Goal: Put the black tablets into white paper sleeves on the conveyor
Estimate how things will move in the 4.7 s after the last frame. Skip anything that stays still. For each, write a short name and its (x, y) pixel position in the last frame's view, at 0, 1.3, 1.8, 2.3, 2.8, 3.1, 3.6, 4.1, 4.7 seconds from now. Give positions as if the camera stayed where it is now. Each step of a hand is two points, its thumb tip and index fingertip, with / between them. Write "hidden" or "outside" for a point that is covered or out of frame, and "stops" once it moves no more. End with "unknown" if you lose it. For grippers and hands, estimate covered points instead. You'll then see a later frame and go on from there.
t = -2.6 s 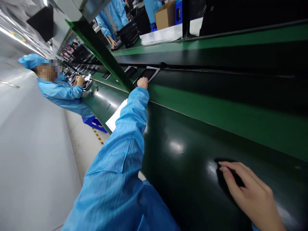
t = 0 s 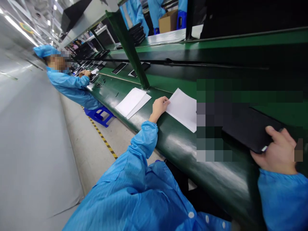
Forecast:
black tablet: (243, 125) (232, 118) (230, 121) (219, 126) (210, 126) (216, 128) hidden hidden hidden
white paper sleeve: (184, 109) (175, 116) (174, 111) (175, 107) (196, 107) (216, 118) (227, 120) (230, 121) (257, 146)
left hand: (167, 102)/(168, 103) (191, 123)/(191, 125) (189, 115)/(188, 116) (189, 109)/(188, 111) (198, 116)/(198, 118) (211, 125)/(209, 129) (202, 131)/(214, 121) (199, 125)/(228, 128) (211, 135)/(222, 127)
right hand: (259, 123)/(264, 127) (273, 120)/(260, 115) (267, 123)/(257, 120) (243, 124)/(241, 121) (220, 133)/(216, 123) (209, 130)/(209, 128) (223, 118)/(230, 124) (251, 119)/(257, 131) (285, 148)/(288, 140)

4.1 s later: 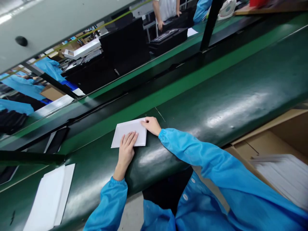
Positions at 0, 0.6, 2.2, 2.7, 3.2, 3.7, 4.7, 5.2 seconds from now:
white paper sleeve: (130, 132) (153, 129) (184, 116) (179, 117) stops
black tablet: (57, 141) (57, 141) hidden (78, 144) (122, 145) (132, 129) (109, 136) (119, 132)
white paper sleeve: (50, 141) (50, 141) hidden (71, 153) (104, 147) (110, 152) (92, 159) (100, 153)
left hand: (128, 145)/(137, 133) (138, 143)/(137, 134) unknown
right hand: (138, 122)/(145, 124) (158, 121)/(156, 117) (157, 116)/(160, 113) (129, 138)/(127, 139) (137, 138)/(133, 133) (140, 125)/(138, 122) (135, 133)/(134, 127) (139, 126)/(137, 124)

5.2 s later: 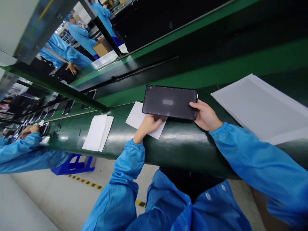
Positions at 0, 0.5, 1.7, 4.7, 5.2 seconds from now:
black tablet: (170, 103) (172, 112) (173, 115) (177, 104) (171, 117)
white paper sleeve: (141, 119) (140, 120) (141, 119) (135, 117) (148, 114)
left hand: (161, 117)/(161, 115) (151, 108)/(149, 106) (153, 108)/(148, 110) (148, 112)/(148, 114) (162, 117)/(161, 120)
right hand: (187, 103)/(183, 100) (183, 106)/(184, 105) (183, 108)/(183, 106) (192, 98)/(194, 105) (173, 119)/(174, 114)

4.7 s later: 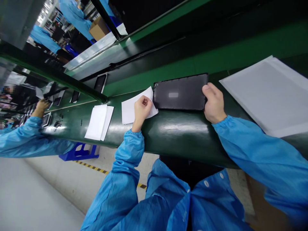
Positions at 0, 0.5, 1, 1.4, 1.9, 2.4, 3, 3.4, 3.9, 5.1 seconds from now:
black tablet: (180, 93) (173, 107) (181, 110) hidden hidden hidden hidden hidden hidden hidden
white paper sleeve: (136, 107) (150, 103) (159, 105) (175, 100) (176, 100) (173, 103) (210, 99) (287, 96) (279, 98) (279, 98)
black tablet: (100, 84) (100, 84) (100, 84) (100, 84) (103, 83) (105, 80) (125, 93) (159, 154) (167, 147) (191, 93)
white paper sleeve: (105, 82) (105, 82) (105, 82) (105, 82) (109, 77) (111, 75) (135, 81) (142, 153) (163, 147) (175, 114)
left hand: (149, 102)/(149, 104) (164, 107)/(163, 110) (172, 114)/(171, 115) (159, 104)/(159, 101) (115, 93)/(113, 88) (109, 90)/(109, 88) (140, 96)/(141, 90) (187, 137)/(192, 134) (162, 144)/(163, 142) (190, 121)/(184, 119)
right hand: (198, 85)/(199, 93) (175, 108)/(177, 104) (170, 113)/(173, 109) (180, 101)/(182, 98) (182, 99)/(185, 95) (184, 97)/(184, 91) (243, 110)/(241, 104) outside (191, 130)/(190, 128) (196, 101)/(197, 92)

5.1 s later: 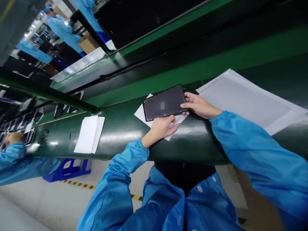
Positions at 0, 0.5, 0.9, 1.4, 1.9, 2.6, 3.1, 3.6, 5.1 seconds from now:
white paper sleeve: (241, 106) (241, 106) (241, 106) (241, 106) (241, 106) (241, 106) (241, 106) (241, 106) (229, 104)
white paper sleeve: (248, 101) (248, 101) (248, 101) (248, 101) (248, 101) (248, 101) (248, 101) (248, 101) (231, 102)
black tablet: (165, 103) (167, 92) (164, 95) (159, 99) (143, 114) (138, 127) hidden hidden hidden
white paper sleeve: (156, 121) (143, 109) (132, 110) (126, 112) (125, 111) (129, 119) (149, 112) (153, 109) (245, 104)
left hand: (176, 125)/(172, 123) (158, 112)/(159, 115) (148, 109)/(148, 111) (142, 105)/(142, 107) (143, 104)/(143, 107) (163, 114)/(163, 117) (144, 102)/(141, 95) (145, 103)/(142, 94) (210, 103)/(210, 85)
right hand: (178, 108)/(179, 100) (184, 100)/(184, 92) (185, 101)/(187, 92) (182, 105)/(185, 93) (174, 114)/(175, 102) (163, 122)/(165, 119) (170, 112)/(183, 105) (182, 99)/(180, 99) (260, 100)/(256, 96)

